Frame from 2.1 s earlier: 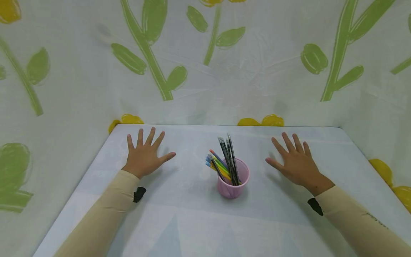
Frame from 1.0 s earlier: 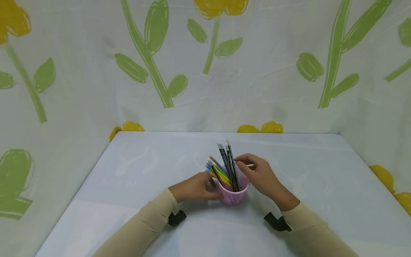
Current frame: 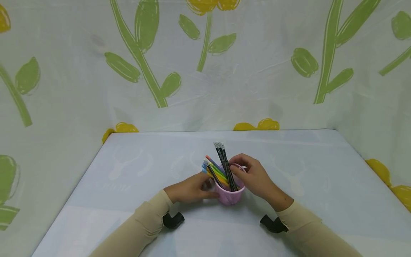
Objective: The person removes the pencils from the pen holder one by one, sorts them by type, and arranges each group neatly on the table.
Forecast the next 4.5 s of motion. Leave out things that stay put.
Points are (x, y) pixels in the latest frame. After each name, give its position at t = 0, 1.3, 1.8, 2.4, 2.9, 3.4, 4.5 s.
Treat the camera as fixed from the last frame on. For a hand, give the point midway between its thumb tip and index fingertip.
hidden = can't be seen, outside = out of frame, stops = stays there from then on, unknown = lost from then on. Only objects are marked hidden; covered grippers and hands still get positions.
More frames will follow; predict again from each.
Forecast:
black striped pencil with eraser: (229, 167) (228, 167) (237, 158) (266, 151) (269, 148) (264, 151) (262, 168)
right hand: (228, 166) (227, 170) (236, 161) (264, 153) (267, 146) (262, 151) (260, 161)

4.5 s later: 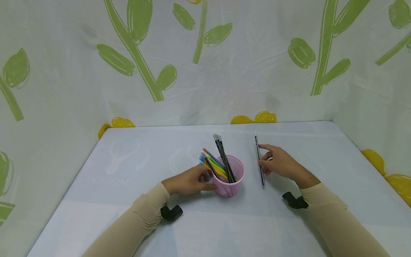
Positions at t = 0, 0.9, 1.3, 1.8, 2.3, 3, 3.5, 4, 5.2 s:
right hand: (258, 154) (257, 163) (257, 164) (253, 157) (242, 154) (229, 154) (224, 158) (222, 159) (227, 157)

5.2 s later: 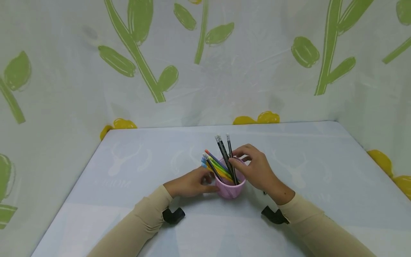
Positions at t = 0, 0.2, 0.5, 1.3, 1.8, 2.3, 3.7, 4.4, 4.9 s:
black striped pencil with eraser: (232, 158) (233, 159) (236, 157) (247, 149) (269, 142) (269, 147) (262, 157) (263, 163) (264, 167)
right hand: (229, 158) (230, 157) (232, 154) (246, 144) (266, 137) (268, 138) (260, 150) (259, 158) (259, 162)

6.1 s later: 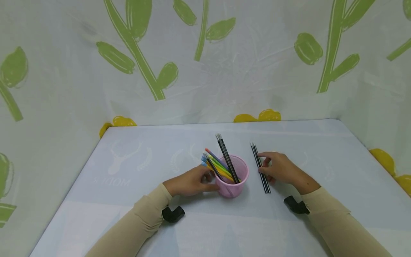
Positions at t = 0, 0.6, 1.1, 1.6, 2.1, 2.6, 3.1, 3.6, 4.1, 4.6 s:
black striped pencil with eraser: (216, 170) (216, 170) (216, 170) (216, 170) (216, 170) (216, 170) (216, 170) (216, 170) (218, 170) (225, 165)
right hand: (257, 164) (257, 164) (254, 159) (248, 157) (232, 160) (220, 168) (215, 174) (215, 175) (215, 174) (222, 166)

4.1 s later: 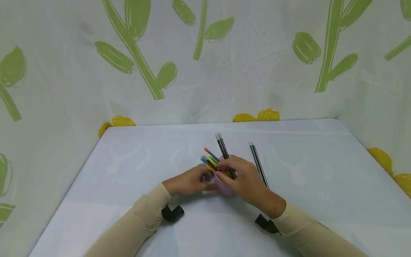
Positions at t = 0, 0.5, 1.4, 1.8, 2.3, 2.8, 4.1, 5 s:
black striped pencil with eraser: (217, 169) (224, 164) (254, 145) (283, 140) (281, 141) (268, 143) (267, 151) (264, 160)
right hand: (214, 173) (221, 165) (256, 138) (283, 135) (280, 135) (267, 136) (265, 144) (261, 155)

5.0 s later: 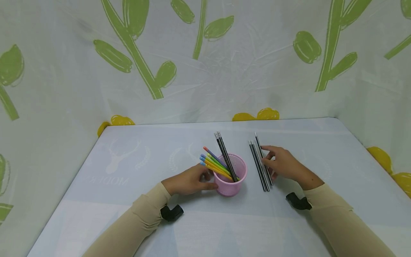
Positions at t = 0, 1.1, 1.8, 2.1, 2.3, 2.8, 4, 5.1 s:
right hand: (261, 155) (260, 160) (259, 160) (259, 160) (259, 159) (248, 152) (224, 155) (224, 157)

